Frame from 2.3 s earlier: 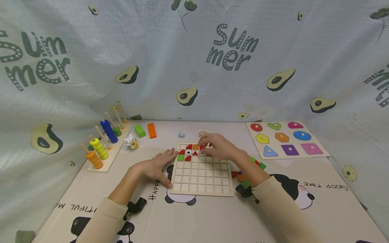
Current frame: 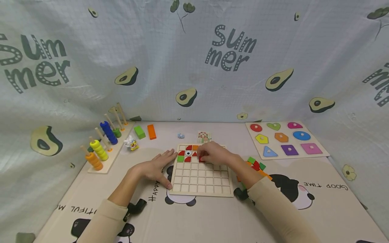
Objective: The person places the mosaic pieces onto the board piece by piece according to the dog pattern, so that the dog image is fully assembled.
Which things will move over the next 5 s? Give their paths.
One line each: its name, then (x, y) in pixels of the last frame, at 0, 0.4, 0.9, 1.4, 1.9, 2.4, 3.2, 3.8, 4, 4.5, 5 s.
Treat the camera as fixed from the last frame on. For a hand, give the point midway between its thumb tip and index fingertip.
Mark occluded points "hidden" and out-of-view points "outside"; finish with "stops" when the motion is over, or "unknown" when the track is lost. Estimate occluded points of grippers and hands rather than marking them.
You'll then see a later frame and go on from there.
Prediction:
green square mosaic tile: (252, 160) (252, 160) (252, 160) (252, 160) (251, 159) (232, 148) (209, 159) stops
right hand: (197, 158) (197, 161) (212, 152) (247, 157) (247, 159) (229, 149) (206, 160) (205, 161) (210, 156) (250, 159) (252, 164)

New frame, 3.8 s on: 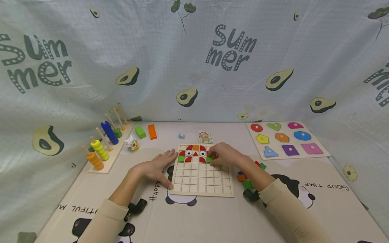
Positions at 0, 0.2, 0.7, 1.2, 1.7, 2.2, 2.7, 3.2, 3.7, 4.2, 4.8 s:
red quarter-circle mosaic tile: (257, 165) (257, 165) (257, 165) (257, 165) (231, 149) (189, 159) (181, 164) stops
right hand: (206, 161) (211, 155) (251, 159) (253, 164) (225, 151) (185, 161) (176, 165) (177, 165) (178, 164) (212, 154) (242, 168)

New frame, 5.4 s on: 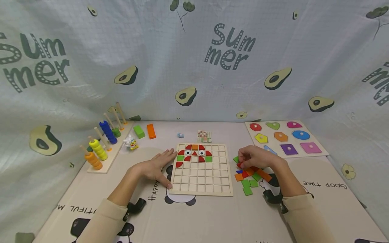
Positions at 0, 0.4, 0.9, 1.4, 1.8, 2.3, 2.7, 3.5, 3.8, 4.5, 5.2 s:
red quarter-circle mosaic tile: (240, 165) (219, 155) (191, 161) (188, 164) (186, 163) (185, 161) (187, 164) stops
right hand: (237, 164) (214, 155) (186, 161) (183, 163) (181, 164) (181, 161) (183, 163) (184, 167) (184, 167) (230, 150) (242, 163)

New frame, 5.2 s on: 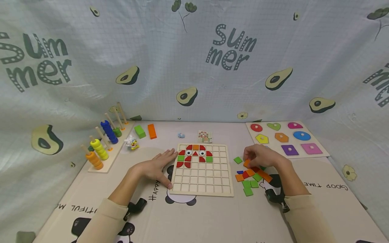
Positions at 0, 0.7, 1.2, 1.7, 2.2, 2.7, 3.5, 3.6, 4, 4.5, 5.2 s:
orange square mosaic tile: (247, 163) (198, 160) (195, 165) stops
red quarter-circle mosaic tile: (255, 169) (255, 169) (255, 169) (255, 169) (255, 169) (254, 169) (236, 158) (230, 157) (206, 161) (202, 164) (201, 165)
right hand: (243, 163) (194, 159) (191, 163) (196, 161) (240, 158) (251, 169) (234, 156) (228, 156) (204, 160) (199, 165) (197, 166)

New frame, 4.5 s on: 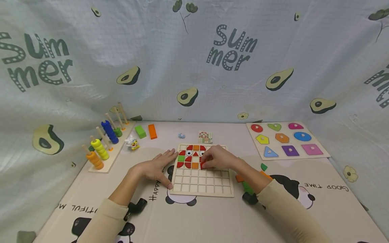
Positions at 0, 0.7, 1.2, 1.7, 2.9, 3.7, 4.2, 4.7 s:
red quarter-circle mosaic tile: (246, 176) (246, 176) (246, 176) (246, 176) (244, 163) (211, 164) stops
right hand: (199, 165) (197, 166) (213, 158) (239, 169) (239, 166) (206, 163) (204, 165) (204, 168)

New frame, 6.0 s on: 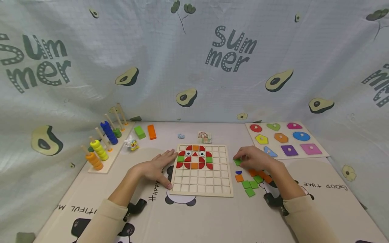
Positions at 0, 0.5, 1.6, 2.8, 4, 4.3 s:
green square mosaic tile: (238, 161) (224, 156) (193, 172) stops
orange square mosaic tile: (239, 178) (239, 178) hidden (238, 179) (202, 172) (202, 173)
right hand: (233, 162) (219, 158) (190, 176) (234, 180) (198, 172) (198, 173)

